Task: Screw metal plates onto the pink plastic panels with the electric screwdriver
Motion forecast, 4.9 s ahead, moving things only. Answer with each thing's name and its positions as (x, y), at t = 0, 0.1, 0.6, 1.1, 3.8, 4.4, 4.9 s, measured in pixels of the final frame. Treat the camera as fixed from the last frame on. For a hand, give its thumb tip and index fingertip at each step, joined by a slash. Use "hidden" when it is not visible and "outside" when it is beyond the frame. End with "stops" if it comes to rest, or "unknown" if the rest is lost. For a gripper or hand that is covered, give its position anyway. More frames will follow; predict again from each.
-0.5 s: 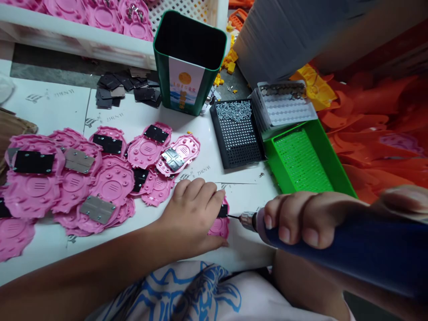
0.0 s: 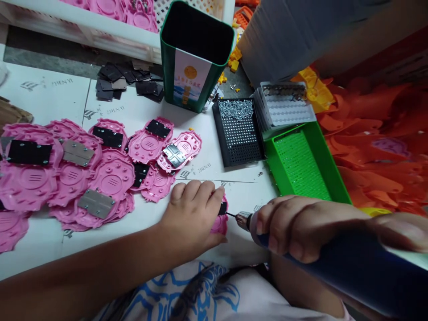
blue electric screwdriver: (348, 257) (368, 229) hidden (427, 90) (389, 202) outside outside
pink plastic panel with black plate: (218, 218) (218, 217) (219, 217) (224, 210) (230, 211) (62, 172) (64, 161)
left hand: (226, 236)/(220, 190) (225, 235)/(224, 190) (227, 244)/(226, 195) (215, 222)/(225, 194) (225, 224)/(236, 207) (68, 186)/(45, 151) unknown

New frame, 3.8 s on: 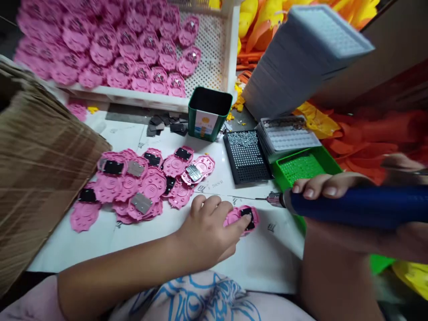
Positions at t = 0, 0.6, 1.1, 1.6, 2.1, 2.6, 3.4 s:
blue electric screwdriver: (358, 206) (413, 202) outside outside outside outside outside
pink plastic panel with black plate: (241, 220) (128, 178) (131, 171) stops
pink plastic panel: hidden hidden hidden (177, 55) outside (231, 212) (235, 211)
left hand: (237, 232)/(246, 216) (130, 187)/(123, 165) (138, 104)/(141, 98) (190, 63)/(182, 52) (222, 27)/outside (221, 225)/(236, 206) (223, 219)/(243, 200)
right hand: (416, 214)/(388, 168) (394, 203)/(376, 169) (400, 194)/(379, 164) (411, 186)/(371, 153) (426, 189)/(389, 150) (422, 194)/(391, 157) (387, 186)/(406, 151)

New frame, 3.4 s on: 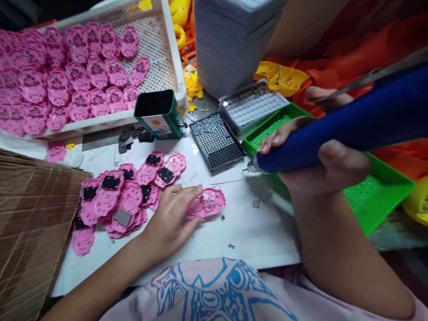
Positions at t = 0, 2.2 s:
left hand: (198, 215)/(207, 192) (183, 215)/(188, 208)

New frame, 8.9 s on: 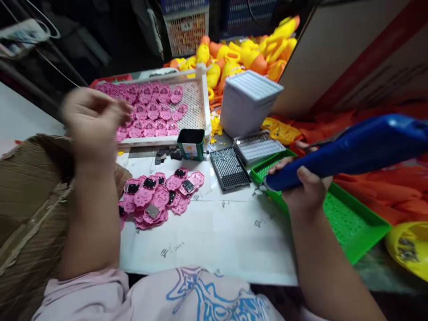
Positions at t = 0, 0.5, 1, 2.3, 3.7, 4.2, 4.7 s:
blue electric screwdriver: (348, 155) (343, 156) (344, 155) (348, 157) (338, 156) (333, 155) (334, 157)
pink plastic panel: hidden hidden hidden (173, 114) (218, 215) stops
right hand: (294, 169)/(303, 154) (293, 164)/(292, 148) (295, 163)/(294, 147) (294, 162)/(294, 145) (291, 169)/(300, 160) (289, 169)/(302, 157) (291, 169)/(298, 164)

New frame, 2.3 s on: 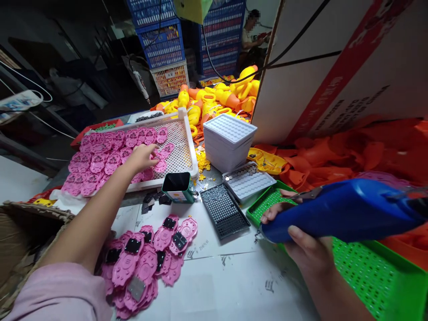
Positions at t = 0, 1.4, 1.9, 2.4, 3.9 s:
blue electric screwdriver: (344, 214) (334, 216) (327, 212) (330, 216) (330, 231)
pink plastic panel: (158, 158) (215, 302) stops
black metal plate: hidden hidden hidden (150, 205) (223, 277)
left hand: (157, 160)/(159, 151) (198, 260)/(198, 262) (154, 205)/(152, 200) (151, 205)/(148, 205) (221, 284)/(227, 289)
right hand: (288, 221)/(283, 191) (288, 229)/(294, 214) (285, 227)/(296, 209) (288, 228)/(293, 218) (298, 241)/(287, 201)

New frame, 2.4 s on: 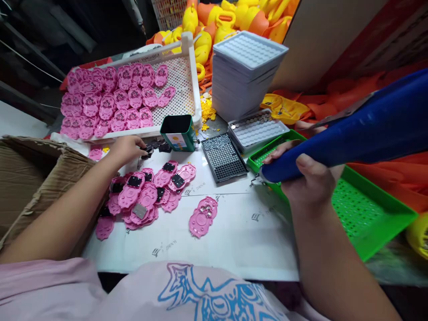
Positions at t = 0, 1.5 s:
black metal plate: (146, 152) (212, 208)
left hand: (147, 151)/(144, 151) (210, 212)/(214, 216)
right hand: (290, 157)/(299, 149) (301, 162)/(301, 124)

